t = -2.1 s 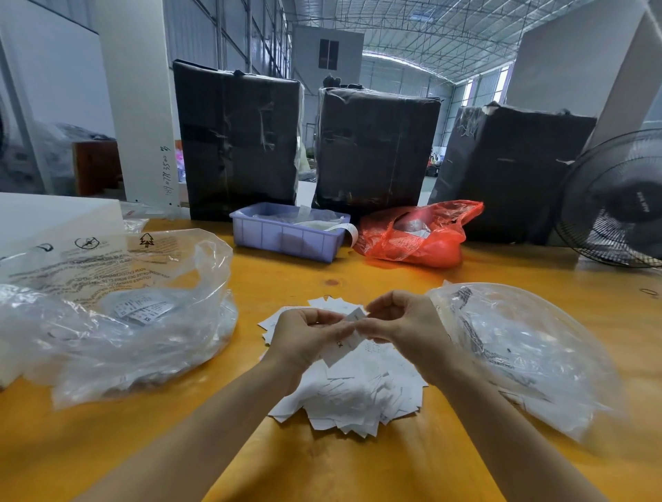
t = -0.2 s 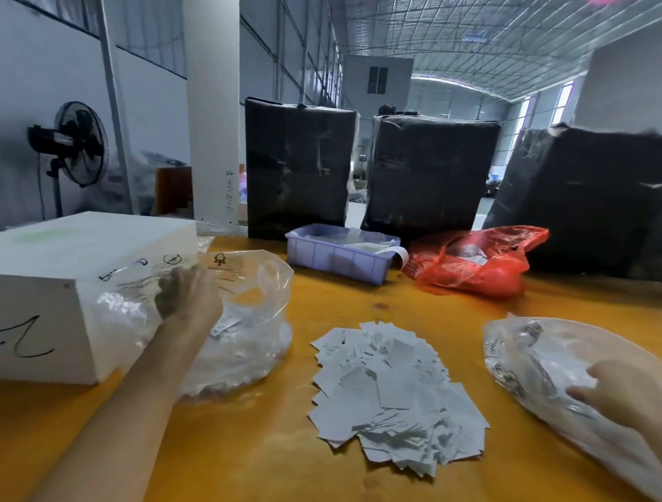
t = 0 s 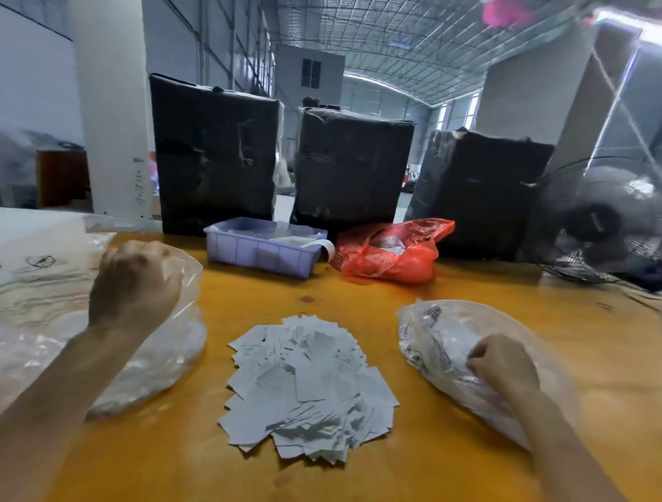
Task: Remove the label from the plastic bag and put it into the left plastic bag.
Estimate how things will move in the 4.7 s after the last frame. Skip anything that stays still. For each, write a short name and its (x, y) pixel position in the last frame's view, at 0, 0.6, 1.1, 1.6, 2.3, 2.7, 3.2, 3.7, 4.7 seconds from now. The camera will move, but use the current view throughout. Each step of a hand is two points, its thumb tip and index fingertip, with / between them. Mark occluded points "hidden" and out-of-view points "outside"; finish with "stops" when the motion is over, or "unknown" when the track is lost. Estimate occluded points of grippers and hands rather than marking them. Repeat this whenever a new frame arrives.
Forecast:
small clear plastic pouch: hidden (336, 349) (323, 362) (312, 367) (313, 356) (316, 361) (311, 351) (311, 354) (289, 355)
left hand: (176, 269)/(163, 257) (327, 299)/(350, 333) (320, 351)/(317, 348) (322, 343)/(311, 336) (310, 333)/(295, 321) (329, 340)/(331, 343) (314, 331)/(310, 314) (326, 362)/(314, 329) (294, 340)/(278, 337)
right hand: (469, 363)/(469, 369) (342, 325)/(347, 336) (370, 318)/(369, 319) (486, 351)/(504, 355) (322, 343)/(323, 337) (322, 331)/(324, 334) (314, 335)/(310, 339) (299, 355)/(303, 341) (344, 348)/(335, 350)

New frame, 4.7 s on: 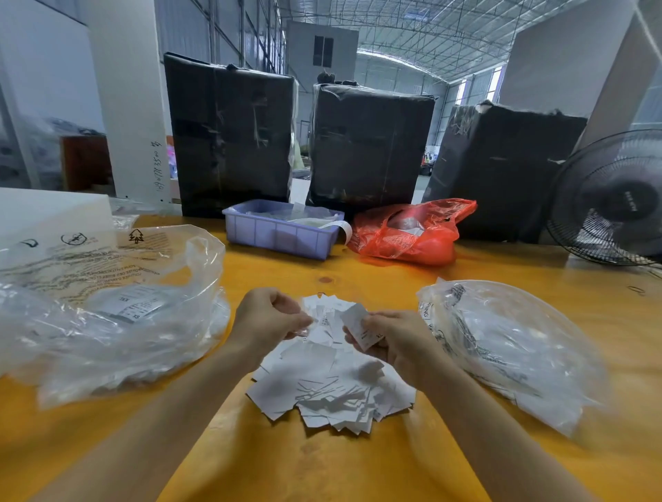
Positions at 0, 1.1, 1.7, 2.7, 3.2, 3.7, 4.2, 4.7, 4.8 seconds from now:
small clear plastic pouch: (308, 331) (340, 332) (339, 326) (337, 326) (337, 326) (334, 327) (335, 333) (336, 325) (336, 325)
white printed label: (361, 326) (360, 298) (366, 290) (370, 288) (365, 295) (359, 310) (352, 325) (363, 292) (362, 292)
left hand: (313, 317)/(297, 314) (350, 328)/(343, 313) (347, 309)/(345, 314) (342, 304)/(344, 310) (343, 304)/(343, 310) (341, 306)/(342, 311) (347, 312)/(350, 321) (342, 304)/(342, 311) (342, 303)/(342, 311)
right hand: (362, 326)/(353, 328) (355, 308)/(359, 293) (359, 297)/(360, 292) (362, 293)/(363, 288) (358, 297)/(362, 298) (350, 316)/(349, 312) (346, 333)/(351, 305) (361, 292)/(369, 294) (360, 292)/(368, 293)

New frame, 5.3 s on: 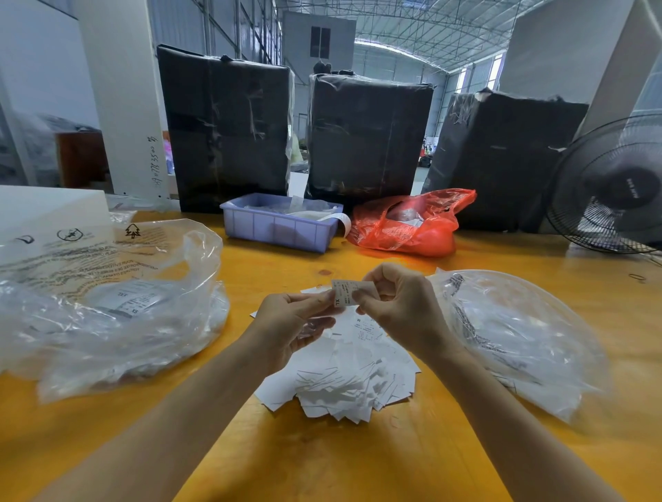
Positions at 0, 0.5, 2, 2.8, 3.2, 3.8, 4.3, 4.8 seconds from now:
small clear plastic pouch: (331, 316) (334, 315) (326, 324) (330, 316) (163, 258) hidden hidden hidden
white printed label: (354, 293) (351, 309) (326, 324) (330, 316) (163, 258) hidden hidden hidden
small clear plastic pouch: hidden hidden hidden hidden hidden hidden (506, 323) (352, 320)
left hand: (336, 292)/(340, 298) (338, 297)/(341, 303) (343, 287)/(343, 305) (334, 313)/(331, 314) (171, 249)/(162, 245) (237, 247)/(237, 235) (340, 353)/(348, 351) (358, 293)/(374, 321)
right hand: (354, 292)/(362, 292) (349, 318)/(357, 312) (335, 310)/(330, 288) (347, 304)/(347, 291) (402, 264)/(399, 258) (458, 332)/(473, 319) (509, 316)/(508, 311) (363, 313)/(348, 285)

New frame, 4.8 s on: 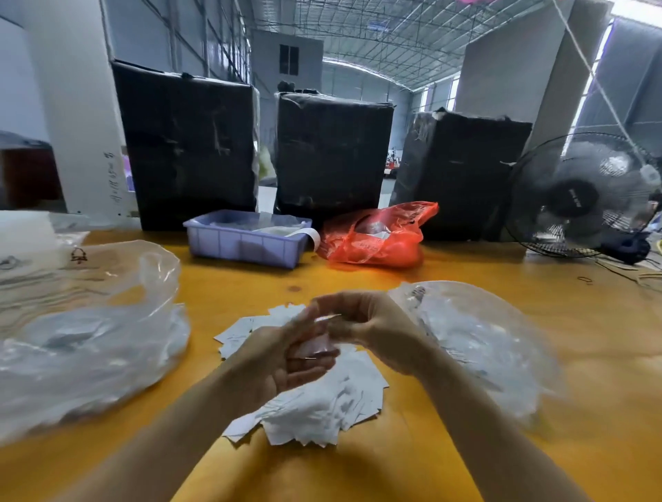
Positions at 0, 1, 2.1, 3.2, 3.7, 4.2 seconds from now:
small clear plastic pouch: (313, 340) (311, 338) (261, 325) (300, 343) stops
white printed label: hidden hidden (304, 341) (327, 307) (326, 314) (316, 335)
left hand: (317, 313)/(336, 339) (317, 341)/(313, 329) (270, 317)/(264, 316) (304, 330)/(302, 330) (303, 334)/(302, 331) (307, 340)/(299, 329)
right hand: (324, 332)/(309, 304) (302, 348)/(306, 335) (317, 342)/(312, 340) (319, 307)/(326, 303) (318, 314)/(325, 308) (306, 344)/(307, 334)

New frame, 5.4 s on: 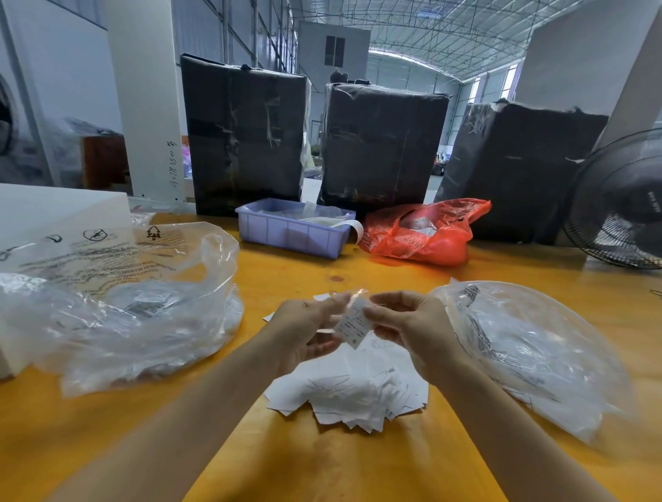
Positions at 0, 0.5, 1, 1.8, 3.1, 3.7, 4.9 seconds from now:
small clear plastic pouch: (354, 320) (180, 242) hidden hidden hidden hidden hidden
white printed label: (354, 323) (180, 245) hidden hidden hidden hidden hidden
small clear plastic pouch: hidden hidden hidden (520, 334) (359, 333) (309, 292) (345, 329)
left hand: (352, 297)/(351, 315) (169, 241)/(163, 248) (141, 258)/(132, 256) (351, 347)/(357, 346) (364, 332)/(357, 327) (304, 281)/(301, 284) (349, 317)/(346, 321)
right hand: (363, 309)/(368, 303) (412, 271)/(413, 264) (506, 338)/(509, 329) (530, 328)/(534, 339) (357, 315)/(358, 319) (329, 338)/(333, 333) (370, 307)/(375, 309)

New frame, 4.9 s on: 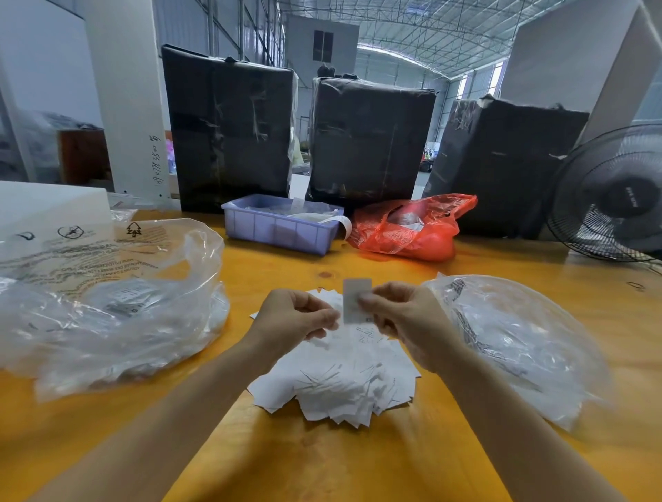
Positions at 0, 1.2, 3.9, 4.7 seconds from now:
left hand: (336, 313)/(334, 317) (340, 313)/(341, 318) (178, 238)/(171, 229) (336, 341)/(342, 338)
right hand: (357, 302)/(362, 305) (356, 300)/(363, 298) (478, 337)/(496, 322) (479, 334)/(487, 336)

